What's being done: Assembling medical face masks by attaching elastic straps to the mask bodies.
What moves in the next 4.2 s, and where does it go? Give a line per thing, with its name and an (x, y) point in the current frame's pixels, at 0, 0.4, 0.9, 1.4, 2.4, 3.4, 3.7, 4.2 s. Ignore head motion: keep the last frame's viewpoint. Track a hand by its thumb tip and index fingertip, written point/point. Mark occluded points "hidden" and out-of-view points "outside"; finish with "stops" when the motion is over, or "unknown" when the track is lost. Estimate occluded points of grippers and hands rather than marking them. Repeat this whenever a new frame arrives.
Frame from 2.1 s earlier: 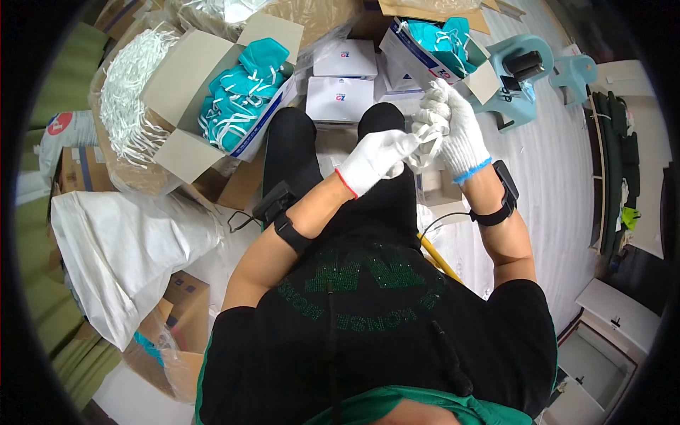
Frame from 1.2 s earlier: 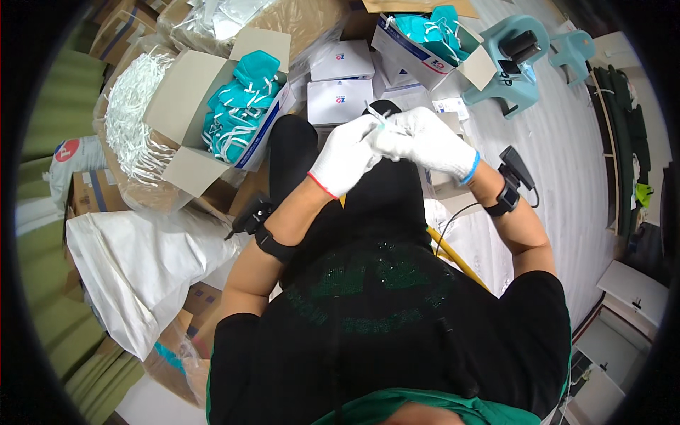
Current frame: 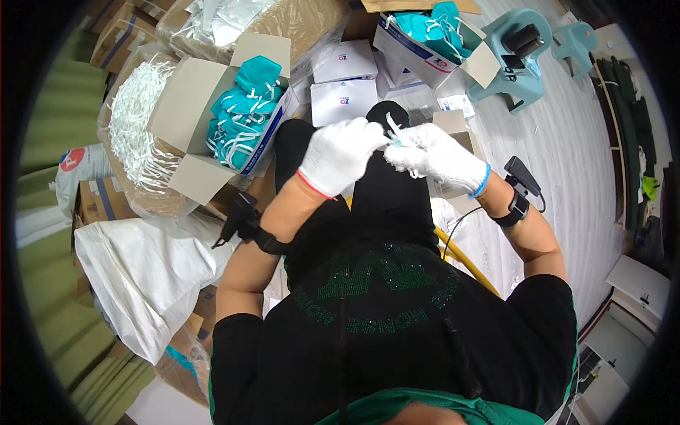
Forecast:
bundle of white elastic straps: (394, 138) (394, 132) (375, 126) (391, 199) hidden (276, 171) (198, 193) (169, 119)
left hand: (374, 140)/(371, 140) (376, 148)/(381, 162) (366, 148)/(375, 159) (380, 195)/(376, 211) (211, 212)/(217, 213) (285, 168)/(290, 167) (199, 175)/(205, 184) (173, 116)/(177, 116)
right hand: (390, 150)/(398, 165) (393, 117)/(397, 134) (359, 136)/(371, 145) (399, 187)/(386, 180) (452, 89)/(453, 90) (304, 174)/(286, 176) (384, 159)/(378, 164) (401, 164)/(394, 168)

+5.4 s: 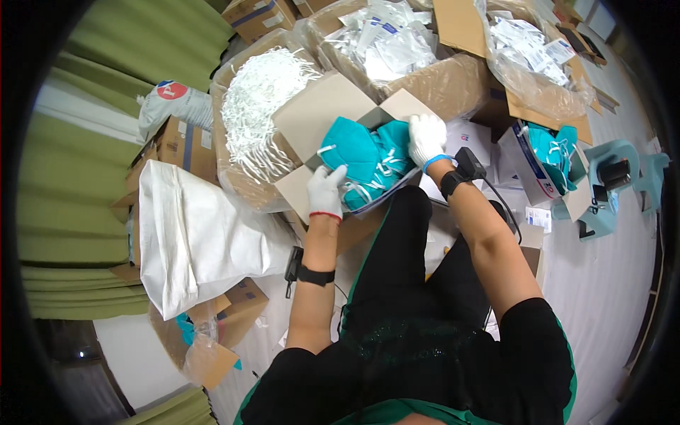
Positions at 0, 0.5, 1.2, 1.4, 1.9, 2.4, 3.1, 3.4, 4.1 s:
teal folded face mask: (396, 135) (418, 117) (397, 159) hidden hidden hidden hidden hidden hidden
stack of teal face masks: (348, 151) (379, 162) (393, 174) (391, 183) (420, 194) (431, 169) (436, 175) (446, 237) (459, 202)
bundle of white elastic straps: hidden hidden hidden hidden hidden hidden (471, 169) (540, 183) (497, 207)
left hand: (344, 165)/(342, 160) (358, 166)/(360, 170) (414, 180)/(424, 177) (408, 177)/(417, 182) (417, 208)/(423, 224) (430, 173)/(431, 178) (458, 183)/(457, 182) (454, 259)/(458, 243) (433, 199)/(433, 188)
right hand: (408, 132)/(413, 121) (442, 125)/(437, 125) (413, 192)/(418, 185) (403, 211)/(403, 202) (453, 181)/(448, 170) (455, 172)/(452, 175) (483, 145)/(475, 152) (533, 171)/(525, 173) (476, 208)/(480, 207)

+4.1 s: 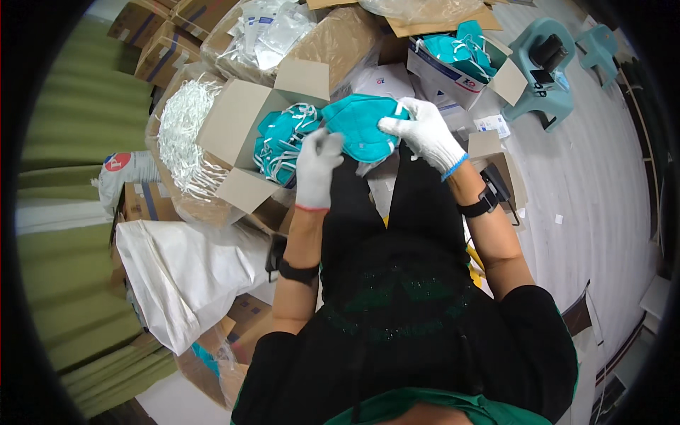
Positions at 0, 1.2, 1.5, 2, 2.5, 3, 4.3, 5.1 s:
stack of teal face masks: (363, 126) (302, 194) (188, 216) hidden hidden hidden hidden hidden
bundle of white elastic straps: (406, 115) (444, 84) (469, 137) (422, 125) (374, 119) (388, 125) (420, 256) (433, 152)
left hand: (329, 133)/(338, 127) (302, 193)/(296, 181) (191, 233)/(193, 232) (175, 247)/(178, 239) (351, 135)/(353, 107) (369, 137)/(387, 132) (363, 284)/(364, 278) (419, 160)/(424, 166)
right hand: (382, 124)/(390, 123) (446, 76)/(434, 68) (474, 126)/(462, 124) (421, 95)/(416, 104) (369, 60)/(366, 81) (388, 64)/(385, 84) (424, 273)/(445, 273) (431, 85)/(436, 103)

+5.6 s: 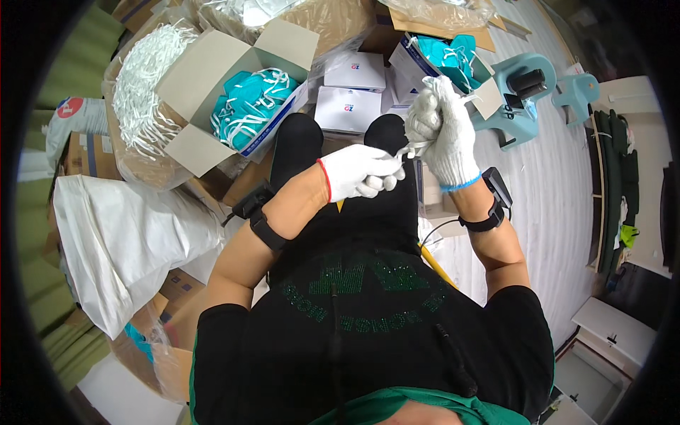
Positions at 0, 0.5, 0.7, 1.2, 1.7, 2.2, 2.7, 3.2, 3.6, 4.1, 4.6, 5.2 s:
bundle of white elastic straps: (412, 148) (406, 145) (415, 152) (412, 152) (409, 151) (391, 152) (390, 153) (397, 164) (370, 211) (467, 161) (346, 173) (290, 177)
left hand: (396, 161)/(400, 169) (406, 156)/(406, 164) (396, 165)/(394, 175) (380, 141)/(385, 145) (384, 137)/(390, 141) (377, 151)/(380, 144) (389, 162)/(384, 163) (389, 170)/(387, 186) (359, 240)/(352, 246) (253, 196)/(247, 201) (294, 171)/(289, 161) (290, 172)/(289, 164)
right hand: (442, 78)/(434, 103) (420, 94)/(413, 127) (446, 82)/(439, 104) (455, 80)/(442, 96) (433, 92)/(422, 101) (386, 167)/(386, 175) (393, 162)/(389, 178) (408, 153)/(393, 158) (381, 202)/(369, 199) (456, 128)/(463, 140) (352, 145)/(341, 162) (306, 159)/(280, 173)

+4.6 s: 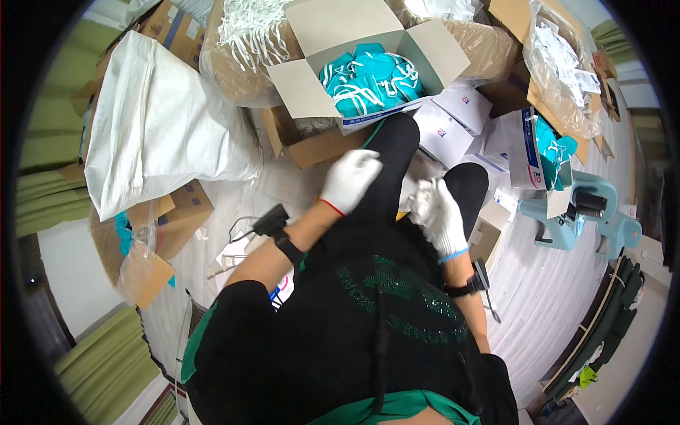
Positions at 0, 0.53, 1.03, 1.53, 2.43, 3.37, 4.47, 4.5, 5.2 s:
bundle of white elastic straps: (423, 200) (373, 173) (280, 131) (296, 46) hidden hidden hidden hidden hidden
stack of teal face masks: hidden hidden hidden hidden hidden (363, 64) (438, 157) (440, 159) (514, 141)
left hand: (374, 168)/(373, 155) (369, 166)/(371, 158) (276, 125)/(279, 138) (311, 45)/(312, 53) (278, 17)/(273, 4) (348, 30)/(347, 39) (488, 129)/(469, 124) (489, 123)/(469, 120) (428, 169)/(430, 156)
right hand: (442, 179)/(424, 188) (410, 174)/(370, 166) (449, 193)/(431, 193) (461, 220)/(448, 215) (452, 207)/(440, 207) (446, 178)/(449, 170) (477, 126)/(465, 119) (484, 128)/(468, 120) (542, 163)/(535, 146)

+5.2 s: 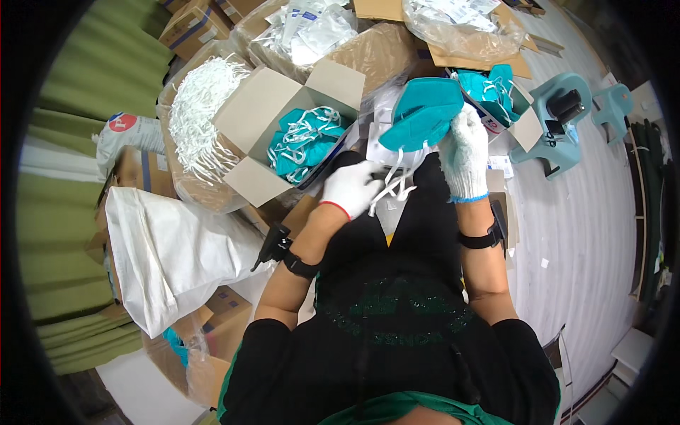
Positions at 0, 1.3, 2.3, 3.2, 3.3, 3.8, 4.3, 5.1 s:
stack of teal face masks: (424, 113) (396, 134) (418, 157) (396, 148) (387, 150) (411, 149) (383, 218) hidden
bundle of white elastic straps: hidden hidden (441, 136) (438, 127) (423, 129) (427, 134) (443, 106) (458, 129)
left hand: (380, 183)/(377, 171) (386, 143)/(365, 110) (428, 162)/(423, 157) (371, 146)/(376, 142) (380, 132)/(375, 128) (417, 149)/(408, 145) (371, 202)/(368, 198) (158, 212)/(152, 209)
right hand: (459, 111)/(446, 100) (433, 117)/(434, 113) (450, 112)/(451, 112) (418, 149)/(417, 144) (408, 145)/(409, 142) (420, 120)/(414, 122) (423, 122)/(419, 120) (466, 120)/(461, 121)

